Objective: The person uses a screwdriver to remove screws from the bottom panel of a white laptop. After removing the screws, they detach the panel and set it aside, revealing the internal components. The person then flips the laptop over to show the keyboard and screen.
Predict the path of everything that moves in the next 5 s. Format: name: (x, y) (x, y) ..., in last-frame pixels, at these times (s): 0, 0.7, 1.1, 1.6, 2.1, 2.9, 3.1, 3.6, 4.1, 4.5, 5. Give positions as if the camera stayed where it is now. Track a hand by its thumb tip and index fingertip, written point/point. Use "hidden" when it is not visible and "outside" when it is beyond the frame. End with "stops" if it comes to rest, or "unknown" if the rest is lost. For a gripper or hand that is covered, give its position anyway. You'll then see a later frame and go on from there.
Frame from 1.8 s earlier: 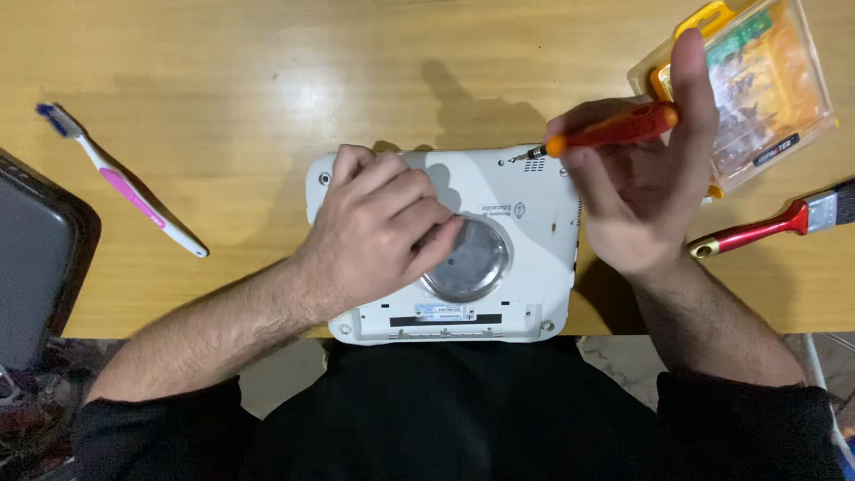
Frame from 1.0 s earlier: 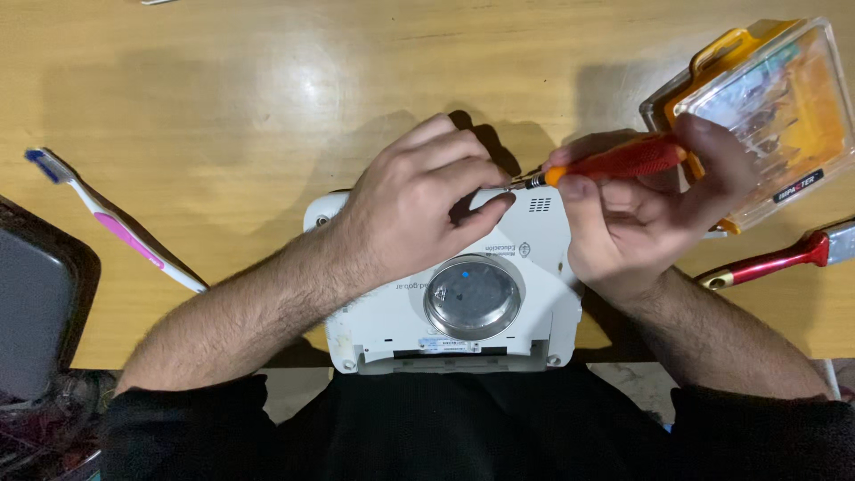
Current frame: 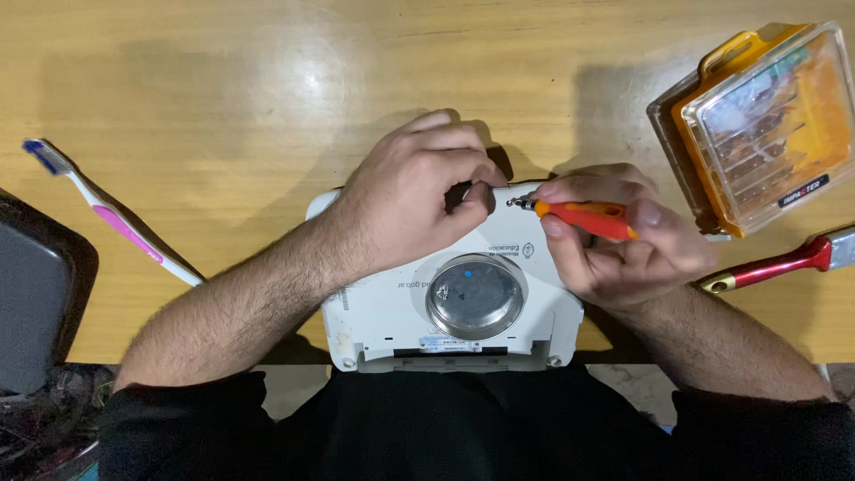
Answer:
orange-red screwdriver: (583, 216) (571, 217) (566, 217) (560, 217) (548, 216) (545, 218) (542, 207) (528, 224) (524, 226) (540, 220) (537, 231)
left hand: (486, 185)/(498, 184) (482, 186)/(492, 186) (481, 186)/(493, 186) (479, 185)/(490, 187) (479, 187)/(491, 187) (546, 260)/(530, 203) (543, 229)/(526, 200) (534, 244)/(535, 209) (537, 245)/(536, 213) (535, 229)/(530, 206) (528, 224)/(508, 210)
right hand: (555, 200)/(639, 214) (548, 208)/(617, 216) (545, 208)/(613, 215) (539, 210)/(599, 215) (531, 216)/(587, 224) (528, 222)/(569, 204) (544, 229)/(566, 208) (546, 241)/(555, 248) (527, 250)/(540, 245) (553, 237)/(574, 232) (535, 252)/(561, 256)

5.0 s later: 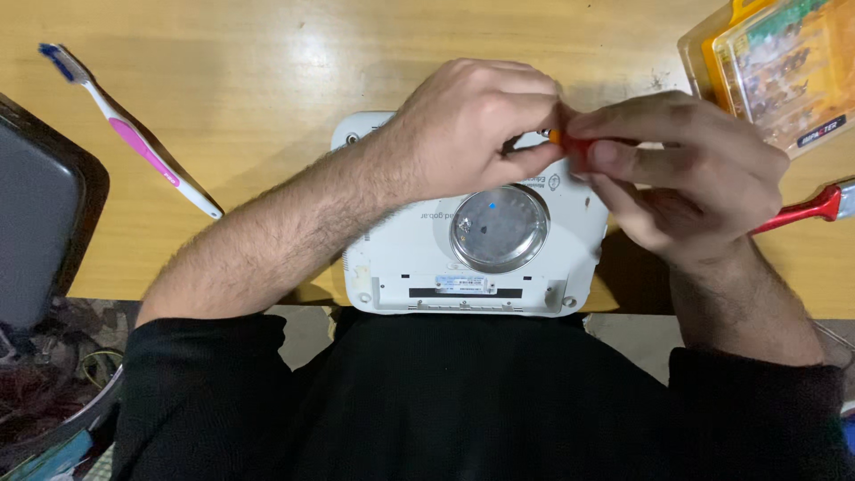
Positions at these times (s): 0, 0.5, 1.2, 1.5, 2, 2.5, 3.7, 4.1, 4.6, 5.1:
orange-red screwdriver: (574, 146) (578, 138) (577, 148) (576, 136) (562, 141) (560, 140) (650, 90) (581, 50) stops
round metal screw dish: (498, 227) (498, 227) (498, 227) (498, 227) (498, 227) (498, 227) (498, 227) (463, 200) (337, 34) (343, 44)
left hand: (561, 146)/(541, 133) (558, 145)/(530, 133) (561, 145)/(543, 141) (562, 141)/(528, 132) (566, 150)/(582, 127) (575, 157)/(571, 134) (526, 139)/(517, 115) (431, 173)/(440, 167) (274, 45)/(275, 32) unknown
right hand: (575, 160)/(603, 160) (564, 154)/(620, 156) (572, 154)/(602, 147) (564, 154)/(614, 154) (561, 158)/(590, 159) (571, 143)/(589, 171) (669, 86)/(727, 75) (605, 75)/(613, 74) (593, 78)/(582, 101) (551, 149)/(562, 159)

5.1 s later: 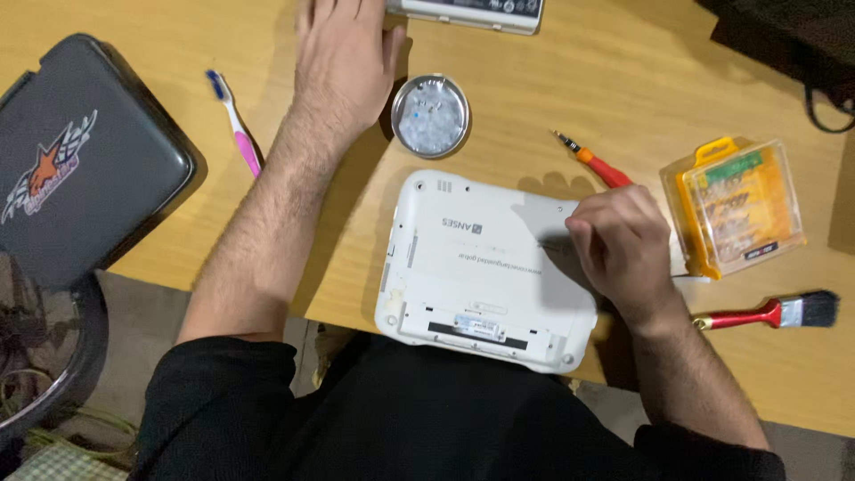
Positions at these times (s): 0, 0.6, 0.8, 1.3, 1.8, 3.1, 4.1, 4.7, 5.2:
white laptop battery: hidden (449, 75) (497, 250) (486, 409) (492, 412) (471, 350) (474, 350) (493, 359) (486, 350)
right hand: (574, 218)/(579, 229) (585, 216)/(594, 223) (577, 311)/(656, 206) (538, 437)/(564, 455) (536, 399)/(586, 329) (532, 343)/(541, 328) (530, 345)/(538, 331) (526, 356)/(536, 332) (519, 374)/(529, 341)

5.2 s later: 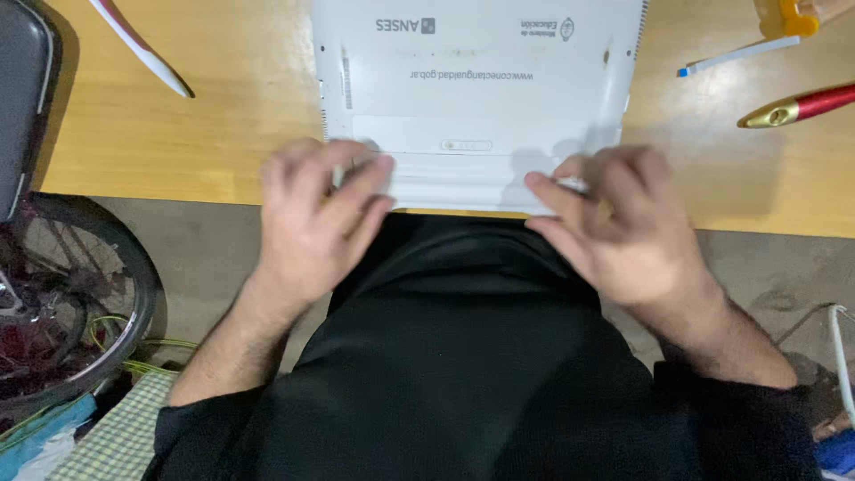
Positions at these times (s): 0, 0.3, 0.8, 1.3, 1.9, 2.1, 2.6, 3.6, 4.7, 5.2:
white laptop battery: (468, 183) (462, 185) (473, 183) (477, 178) (477, 180) (467, 183) (464, 243) hidden hidden hidden
white laptop with black keyboard: (473, 84) (473, 84) (481, 80) (484, 72) (484, 75) (480, 79) (467, 154) (490, 101) (492, 104) (488, 65)
left hand: (396, 194)/(385, 162) (425, 207)/(422, 177) (451, 202)/(433, 145) (455, 201)/(450, 138) (449, 210)/(446, 141) (420, 220)/(383, 93) (351, 188)/(374, 194) (388, 69)/outside (368, 240)/(403, 96) outside
right hand: (530, 223)/(537, 174) (492, 229)/(500, 188) (495, 211)/(519, 164) (496, 208)/(527, 162) (499, 209)/(526, 163) (508, 214)/(536, 150) (559, 233)/(536, 220) (568, 79)/outside (562, 239)/(691, 131) (561, 237)/(639, 128)

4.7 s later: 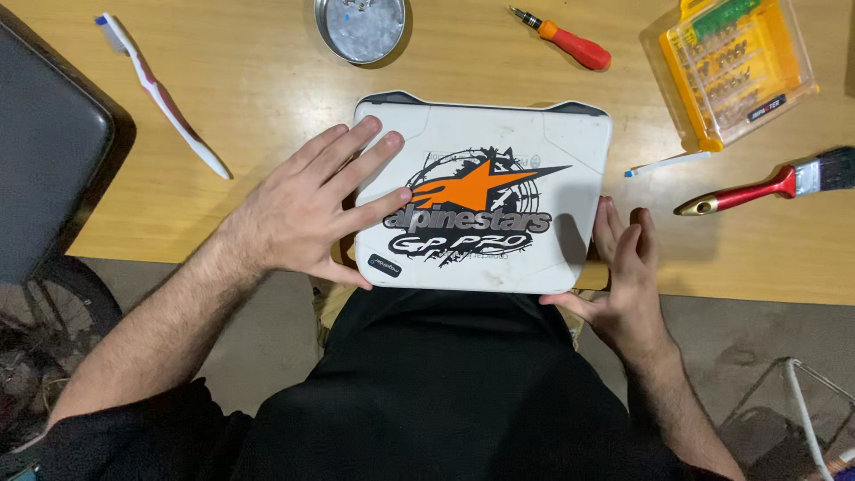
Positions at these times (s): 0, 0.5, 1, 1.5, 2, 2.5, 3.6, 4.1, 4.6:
white laptop with black keyboard: (478, 195) (474, 166) (476, 162) (523, 127) (564, 107) stops
pink and white toothbrush: (154, 94) (154, 94) (154, 94) (154, 94) (158, 97) outside stops
dark gray laptop with star sticker: (44, 150) (44, 150) (44, 150) (44, 150) (44, 150) (44, 150) (239, 158) (254, 164) (250, 151)
left hand: (374, 305)/(411, 192) outside (406, 219)/(342, 137) (467, 190)/(408, 94) (269, 142)/(230, 132) (256, 110)/(250, 103) (186, 296)/(99, 227) (176, 309)/(157, 206) outside
right hand: (539, 303)/(631, 221) (537, 301)/(593, 215) (515, 296)/(526, 266) (556, 257)/(563, 232) (552, 270)/(569, 254) (385, 276)/(386, 266) (303, 206)/(278, 135) (364, 229)/(369, 198) (356, 237)/(342, 188)

